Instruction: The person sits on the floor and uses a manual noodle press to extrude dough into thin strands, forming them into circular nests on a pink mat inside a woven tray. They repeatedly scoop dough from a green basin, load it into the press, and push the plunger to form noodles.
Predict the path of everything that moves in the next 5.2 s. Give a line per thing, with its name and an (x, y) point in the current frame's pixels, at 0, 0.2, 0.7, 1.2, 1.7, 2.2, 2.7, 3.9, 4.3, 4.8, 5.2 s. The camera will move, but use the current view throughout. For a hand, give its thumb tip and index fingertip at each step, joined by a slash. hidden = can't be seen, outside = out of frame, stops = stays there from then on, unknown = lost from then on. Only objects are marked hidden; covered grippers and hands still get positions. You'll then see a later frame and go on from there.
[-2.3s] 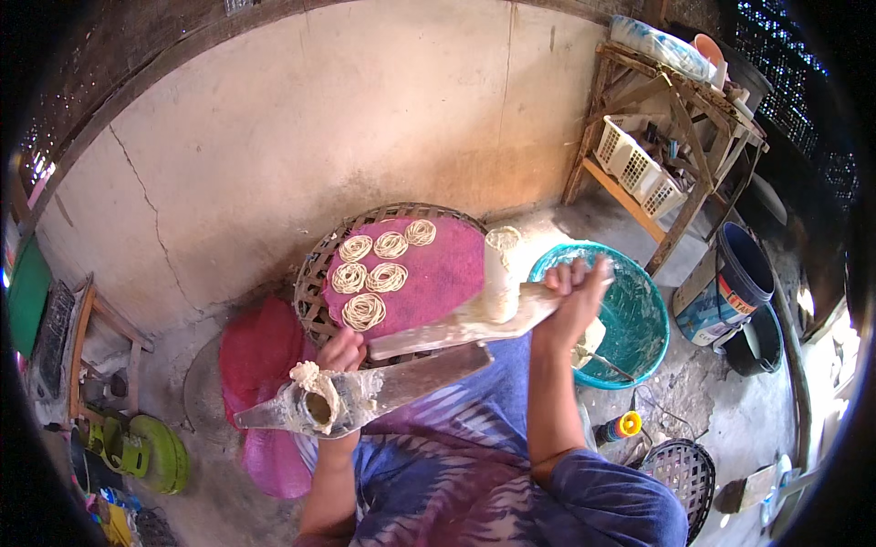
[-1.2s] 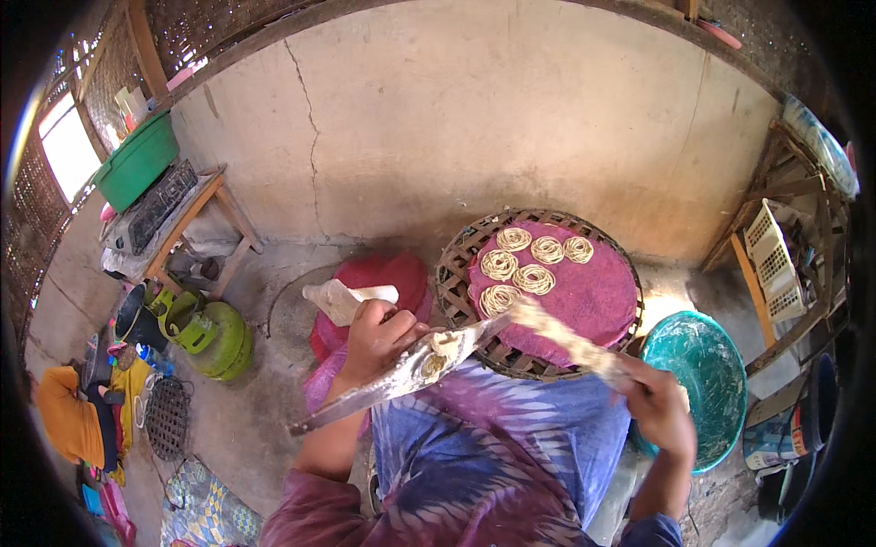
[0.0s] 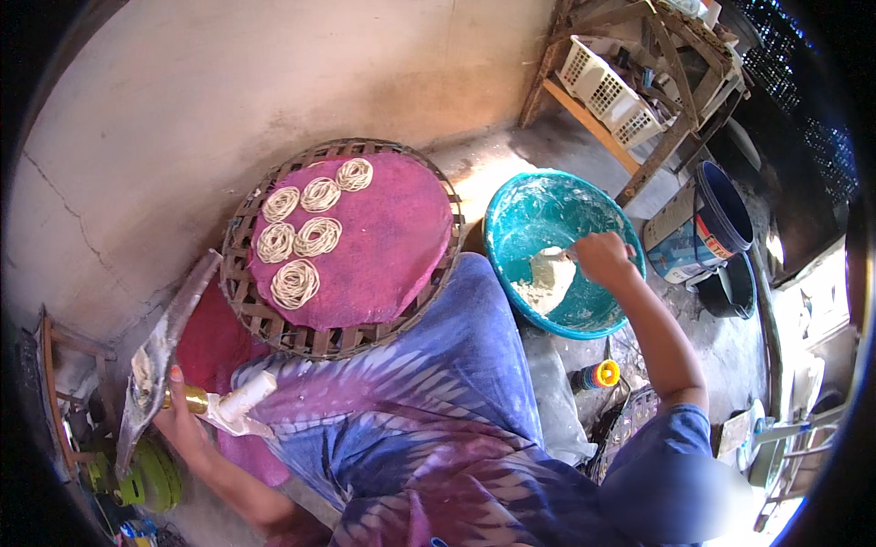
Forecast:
noodle press body with brass barrel: (157, 376) (151, 382) (144, 400) (150, 371) (272, 331) (277, 356) (237, 353) (228, 366) (222, 360) (178, 397) (133, 451)
wooden press plunger: (235, 406) (233, 410) (227, 415) (230, 405) (205, 363) (198, 416) (189, 430) (221, 452) (225, 437) (231, 419) (263, 449)
wooden-handled dough spatula: (558, 257) (557, 249) (552, 277) (542, 284) (429, 264) (316, 371) (291, 387) (248, 323) (288, 327) (494, 228) (566, 313)
left hand: (165, 368)/(143, 359) (166, 372)/(146, 365) (152, 387)/(140, 388) (164, 363)/(136, 355) (301, 309)/(278, 282) (291, 348)/(266, 326) (255, 330)/(223, 327) (258, 349)/(232, 331) (236, 350)/(211, 330) (197, 388)/(151, 380) (148, 448)/(135, 424)
right hand: (587, 255)/(585, 259) (574, 251)/(574, 251) (568, 280)/(568, 275) (555, 290)/(551, 282) (521, 278)/(490, 248) (390, 369)/(334, 350) (390, 372)/(342, 348) (376, 328)/(305, 296) (391, 351)/(331, 318) (542, 277)/(527, 250) (630, 335)/(600, 362)

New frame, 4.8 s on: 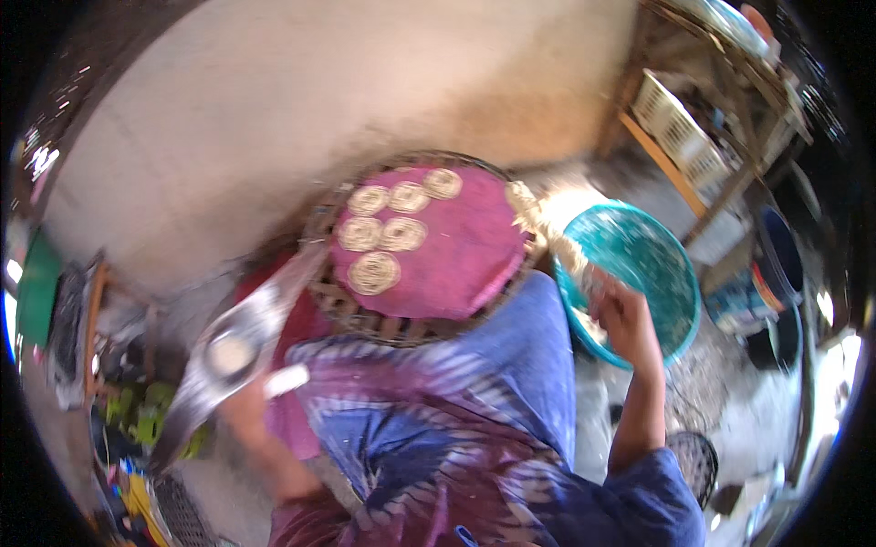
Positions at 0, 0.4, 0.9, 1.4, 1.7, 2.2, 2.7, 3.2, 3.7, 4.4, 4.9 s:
noodle press body with brass barrel: (235, 353) (176, 388) (205, 394) (230, 369) (301, 350) (403, 381) (417, 376) (439, 249) (434, 240) (451, 234) (460, 235)
wooden press plunger: (283, 383) (308, 415) (320, 427) (389, 438) (492, 360) (445, 355) (515, 291) (455, 197) (443, 197) (472, 199) (488, 203)
wooden-handled dough spatula: (564, 249) (620, 341) stops
left hand: (257, 349)/(213, 332) (193, 390)/(186, 366) (218, 406)/(215, 399) (247, 385)/(259, 381) (348, 342)/(325, 316) (458, 421)/(468, 372) (246, 250)/(341, 184) (331, 164)/(363, 143) (305, 167)/(331, 151) (332, 154)/(377, 141) (430, 228)/(431, 234)
right hand: (600, 301)/(590, 274) (670, 358)/(639, 381) (749, 506)/(645, 532) (462, 353)/(404, 369) (535, 323)/(470, 352) (467, 420)/(457, 318) (579, 336)/(504, 398) (500, 195)/(494, 262) (488, 202)/(500, 255) (521, 220)/(511, 261) (543, 236)/(526, 274)

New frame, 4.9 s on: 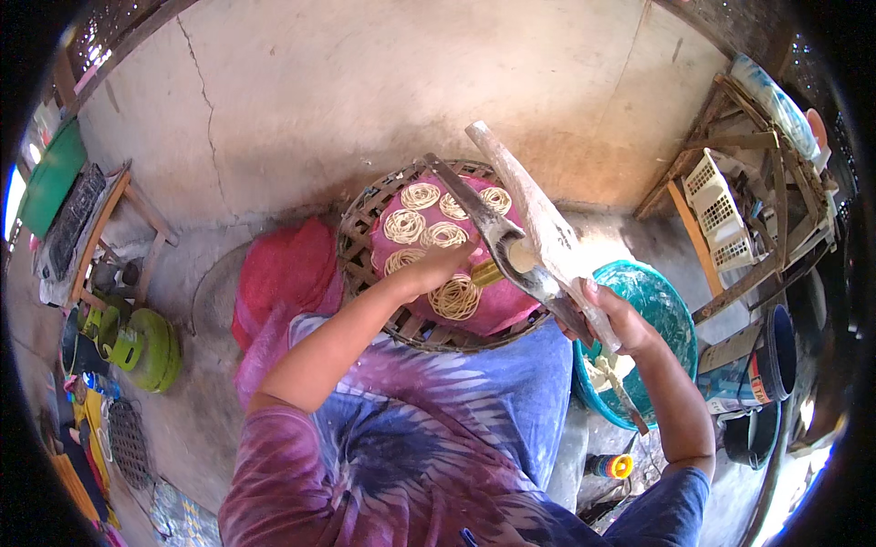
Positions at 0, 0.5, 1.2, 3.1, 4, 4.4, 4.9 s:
noodle press body with brass barrel: (509, 256) (537, 246) (530, 249) (562, 235) (505, 196) (515, 206) (522, 206)
wooden press plunger: (543, 232) (576, 229) (550, 223) (598, 223) (520, 172) (532, 190) (547, 197)
left hand: (476, 240)/(471, 246) (456, 287)/(465, 250) (442, 138)/(480, 137) (487, 134)/(511, 134) (405, 108)/(438, 107) (427, 118)/(463, 115) (503, 196)/(504, 216)
right hand: (588, 278)/(558, 309) (614, 287)/(578, 306) (591, 242)/(578, 295) (635, 266)/(604, 298) (560, 180)/(560, 228) (575, 207)/(575, 250) (585, 217)/(573, 254)

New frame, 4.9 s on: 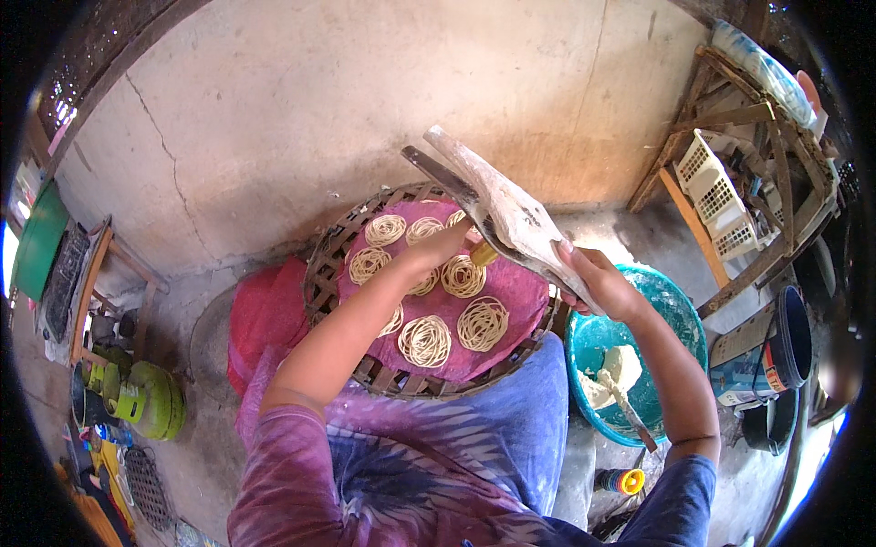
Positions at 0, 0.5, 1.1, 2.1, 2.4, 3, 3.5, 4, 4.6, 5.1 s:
noodle press body with brass barrel: (490, 232) (519, 216) (518, 239) (545, 236) (546, 235) (618, 321) (606, 357) (613, 360) (593, 359) (542, 426)
wooden press plunger: (517, 219) (555, 216) (538, 222) (580, 233) (578, 231) (649, 310) (620, 372) (626, 380) (610, 364) (367, 417)
woven tray with pink mat: (431, 290) (431, 290) (431, 290) (431, 290) (431, 290) (431, 290) (434, 283) (421, 284) (410, 275) (410, 275)
left hand: (475, 218)/(481, 236) (472, 239)/(468, 206) (424, 153)/(456, 152) (520, 187)/(532, 221) (528, 219)/(528, 246) (471, 284)/(473, 258) (461, 381)/(478, 379) (371, 380)/(352, 368) (294, 276)/(302, 270) (421, 443)/(422, 392)
right hand: (563, 238)/(555, 278) (593, 241)/(577, 275) (579, 231)/(588, 288) (618, 253)/(611, 295) (616, 253)/(606, 285) (651, 358)/(608, 369) (598, 389)/(568, 420) (605, 385)/(578, 413) (589, 384)/(563, 416) (444, 450)/(446, 447)

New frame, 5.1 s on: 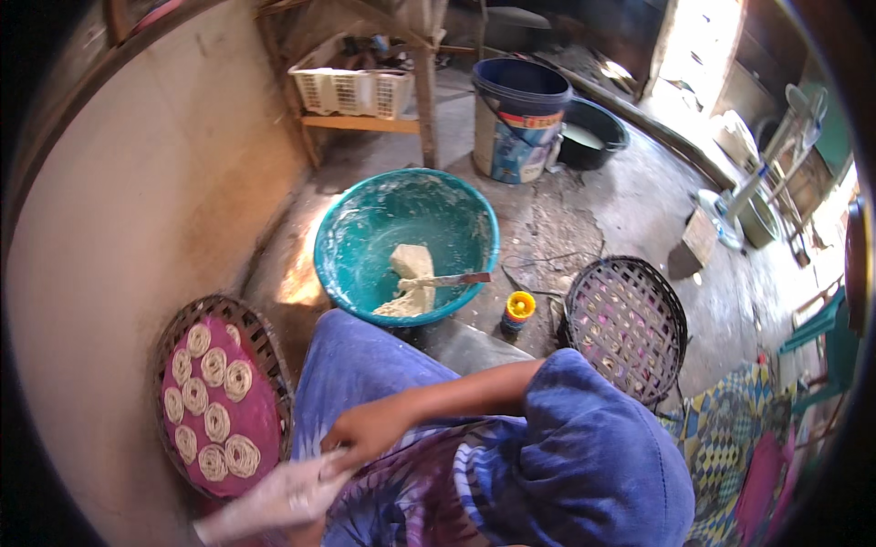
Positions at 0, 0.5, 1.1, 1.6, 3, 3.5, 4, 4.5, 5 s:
noodle press body with brass barrel: (370, 378) (391, 489) (289, 500) (269, 487) (225, 421) (265, 353) (271, 352) (169, 481) (222, 494)
wooden press plunger: (274, 501) (315, 540) (347, 358) (439, 237) (293, 390) (325, 340) (329, 341) (230, 468) outside
wooden-handled dough spatula: (448, 280) (448, 280) (448, 280) (448, 280) (430, 282) (417, 269) (407, 292) (396, 261) (175, 477)
left hand: (333, 476)/(298, 448) (356, 466)/(335, 432) (321, 489)/(297, 476) (286, 486)/(250, 465) (217, 433)/(198, 420) (280, 354)/(267, 349) (280, 357)/(274, 352) (187, 508)/(121, 468) (234, 473)/(198, 461)
right hand: (327, 468)/(348, 461) (331, 510)/(269, 496) (279, 240)/(259, 204) (394, 168)/(403, 159) (444, 286)/(448, 283) (435, 261)/(435, 260) (428, 289)/(427, 290) (437, 243)/(424, 235) (217, 396)/(185, 396)

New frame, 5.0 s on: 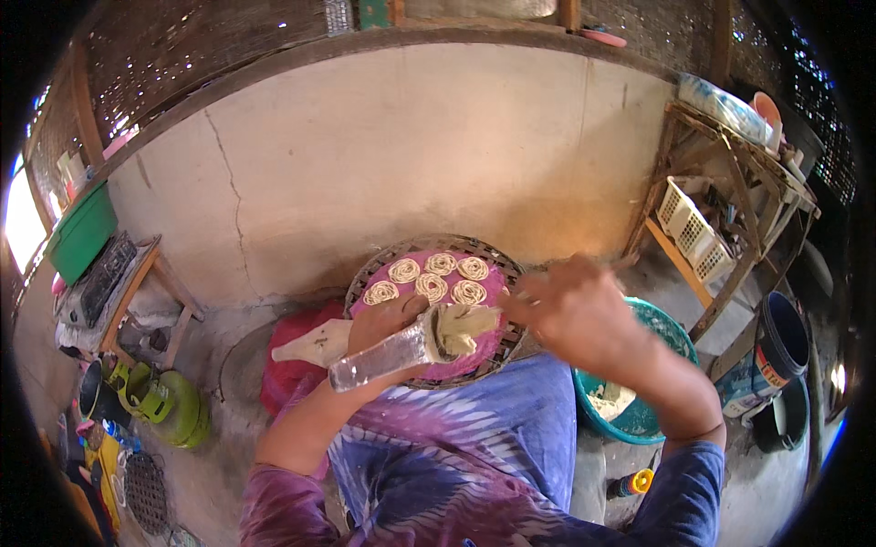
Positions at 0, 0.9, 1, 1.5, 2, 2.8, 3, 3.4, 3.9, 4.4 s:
noodle press body with brass barrel: (408, 347) (365, 345) (339, 327) (353, 342) (351, 331) (262, 326) (390, 323) (419, 404) (442, 413) (463, 336)
wooden press plunger: (318, 345) (292, 374) (284, 395) (291, 370) (319, 382) (370, 402) (475, 430) (554, 366) (461, 386) (501, 290)
wooden-handled dough spatula: (486, 317) (414, 341) (438, 323) (428, 342) (432, 357) (606, 396) (619, 410) stops
left hand: (435, 352)/(430, 319) (385, 337)/(369, 316) (369, 329)/(353, 310) (375, 339)/(360, 320) (373, 328)/(356, 310) (276, 348)/(282, 346) (397, 347)/(404, 346) (448, 418)/(448, 384) (482, 448)/(495, 413) (369, 215)/(429, 205)
right hand: (531, 319)/(512, 295) (469, 355)/(454, 333) (501, 333)/(468, 303) (479, 356)/(468, 339) (465, 389)/(446, 357) (610, 396)/(611, 393) (525, 397)/(455, 415) (550, 384)/(545, 353) (483, 444)/(478, 361) (567, 307)/(521, 369)

